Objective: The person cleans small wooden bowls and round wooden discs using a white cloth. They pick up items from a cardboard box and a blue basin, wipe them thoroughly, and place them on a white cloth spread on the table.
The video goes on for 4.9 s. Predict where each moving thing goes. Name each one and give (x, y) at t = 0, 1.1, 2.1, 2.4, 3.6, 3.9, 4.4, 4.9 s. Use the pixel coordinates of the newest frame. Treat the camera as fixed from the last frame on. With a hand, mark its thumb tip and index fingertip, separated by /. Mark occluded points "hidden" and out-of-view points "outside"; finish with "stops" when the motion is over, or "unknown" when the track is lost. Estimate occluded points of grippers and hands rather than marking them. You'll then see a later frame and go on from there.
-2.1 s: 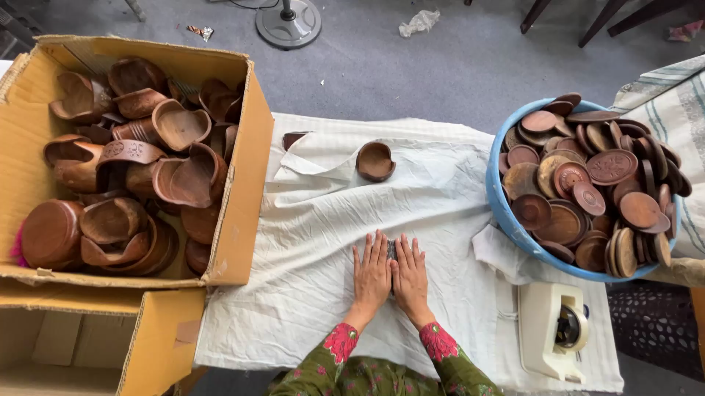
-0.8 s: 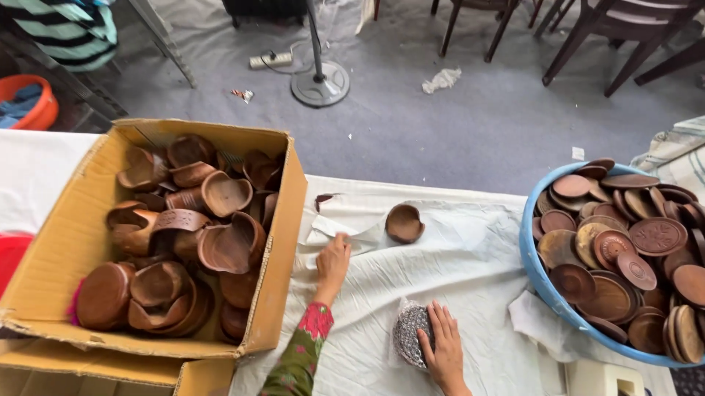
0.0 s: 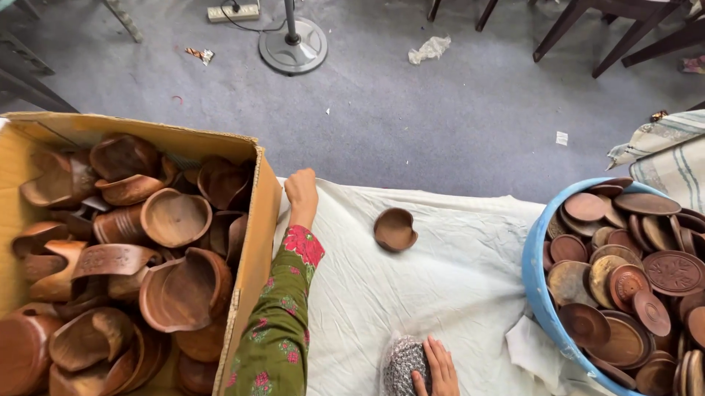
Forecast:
bubble-wrapped round bundle: (408, 369) (408, 369) (408, 369) (408, 369) (413, 355) (369, 282) (320, 200) (316, 195)
large white tablecloth: (408, 330) (413, 319) stops
left hand: (304, 179)/(307, 182) (323, 199)/(306, 175) (319, 200)/(301, 176) (309, 199)/(304, 178) (297, 195)/(297, 175) (295, 191)/(291, 179) (296, 175)/(294, 170) (298, 171)/(296, 167)
right hand: (414, 370)/(428, 343) (447, 215)/(449, 200) (388, 233)/(402, 200) (429, 311)/(428, 295) (430, 337)/(420, 321) (395, 271)/(392, 257) (335, 203)/(342, 198) (329, 201)/(339, 199)

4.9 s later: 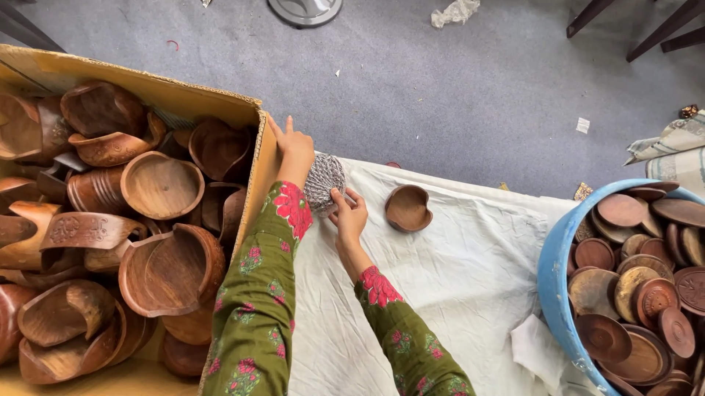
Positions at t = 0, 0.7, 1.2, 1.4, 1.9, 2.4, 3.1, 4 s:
small notched wooden bowl: (408, 209) (408, 209) (411, 206) (430, 226) outside outside outside (429, 363)
left hand: (303, 152)/(301, 146) (348, 168)/(326, 138) (342, 165)/(320, 132) (331, 147)/(312, 118) outside outside outside outside
right hand: (335, 189)/(346, 187) (371, 222)/(377, 211) (388, 216)/(434, 189) (403, 236)/(455, 213) outside/(487, 386) outside/(480, 392) outside (466, 388)/(484, 376)

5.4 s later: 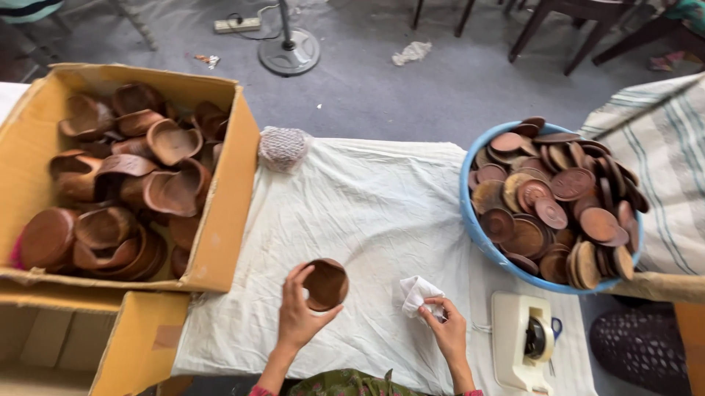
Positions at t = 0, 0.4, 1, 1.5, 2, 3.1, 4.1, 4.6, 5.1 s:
small notched wooden bowl: (325, 284) (138, 243) (157, 262) stops
white wiping cloth: (420, 296) (401, 298) (394, 301) (390, 305) (376, 303) (384, 313) (400, 290) (376, 284) (398, 283)
left hand: (342, 308)/(310, 267) (174, 242)/(103, 235) (389, 310)/(380, 284) (381, 310)/(374, 292) (348, 283)/(351, 280) (356, 321)/(354, 306) (341, 280)/(342, 272) (301, 292)/(301, 286) (332, 269)/(334, 264)
right hand: (421, 309)/(426, 303) (403, 309)/(407, 302) (400, 304)/(398, 296) (395, 311)/(403, 278) (410, 303)/(411, 285) (415, 294)/(423, 279) (450, 252)/(446, 245) (447, 256)/(448, 253) (437, 243)/(434, 237)

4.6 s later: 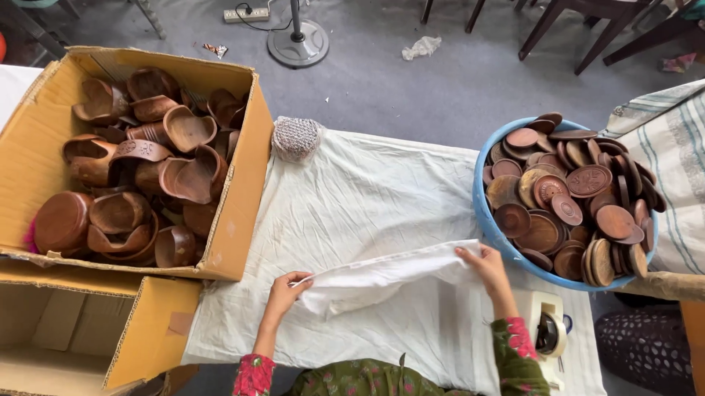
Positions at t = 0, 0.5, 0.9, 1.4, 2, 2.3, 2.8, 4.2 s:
white wiping cloth: (386, 277) (409, 276) (384, 288) (375, 272) (389, 306) (388, 303) (385, 285) (412, 250)
left hand: (311, 282)/(310, 277) (344, 260)/(346, 255) (273, 248)/(282, 245) (289, 254)/(294, 251) (300, 236)/(306, 241) (368, 236)/(368, 231) (384, 239)/(362, 212) (368, 237)/(363, 239)
right hand: (457, 251)/(459, 248) (451, 238)/(448, 232) (476, 249)/(472, 245) (448, 244)/(451, 244) (488, 255)/(485, 250) (424, 250)/(419, 245) (388, 245)/(381, 246) (443, 211)/(449, 205)

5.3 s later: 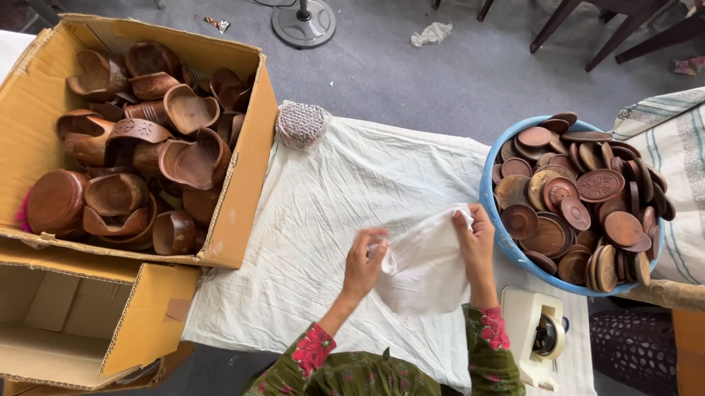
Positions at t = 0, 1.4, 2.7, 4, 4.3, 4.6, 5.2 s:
white wiping cloth: (425, 264) (435, 302) (392, 264) (402, 260) (405, 254) (402, 240) (378, 257)
left hand: (396, 250)/(389, 236) (426, 283)/(410, 235) (359, 239)/(356, 227) (377, 256)/(364, 240) (384, 253)/(379, 245) (385, 244)/(380, 226) (348, 231)/(354, 230)
right hand: (457, 212)/(456, 213) (445, 244)/(441, 242) (408, 249)/(413, 238) (437, 259)/(444, 240) (399, 246)/(394, 212) (410, 224)/(401, 213) (416, 218)/(422, 216)

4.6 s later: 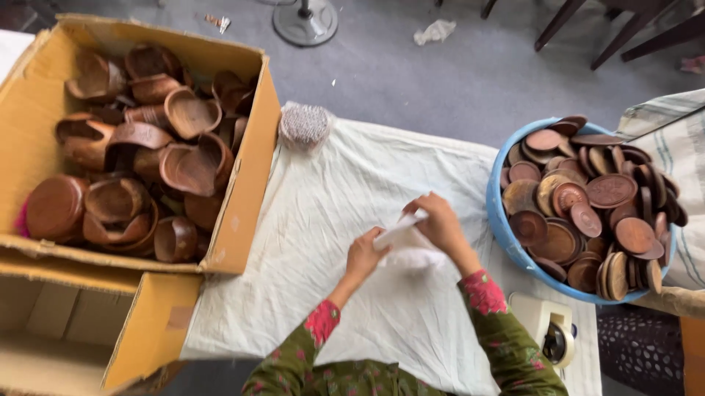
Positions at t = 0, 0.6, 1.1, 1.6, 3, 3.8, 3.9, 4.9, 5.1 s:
white wiping cloth: (408, 242) (382, 256) (379, 250) (421, 280) (345, 232) (376, 260) (377, 268) (417, 277) (408, 277)
carved dark wooden bowl: (139, 143) (139, 143) (139, 143) (139, 143) (139, 143) (139, 143) (145, 127) (341, 222) (369, 252)
left hand: (390, 245)/(385, 227) (351, 230)/(357, 229) (354, 252)/(345, 234) (364, 258)/(358, 224) (342, 234)/(336, 220) (163, 139)/(176, 115) (166, 131)/(176, 111) (324, 203)/(326, 201) (354, 234)/(361, 229)
right hand: (416, 225)/(407, 214) (421, 218)/(427, 216) (412, 245)/(410, 239) (474, 275)/(475, 279) (391, 238)/(395, 224) (379, 263)/(390, 240) (385, 268)/(397, 243) (425, 275)/(420, 257) (420, 266)/(417, 254)

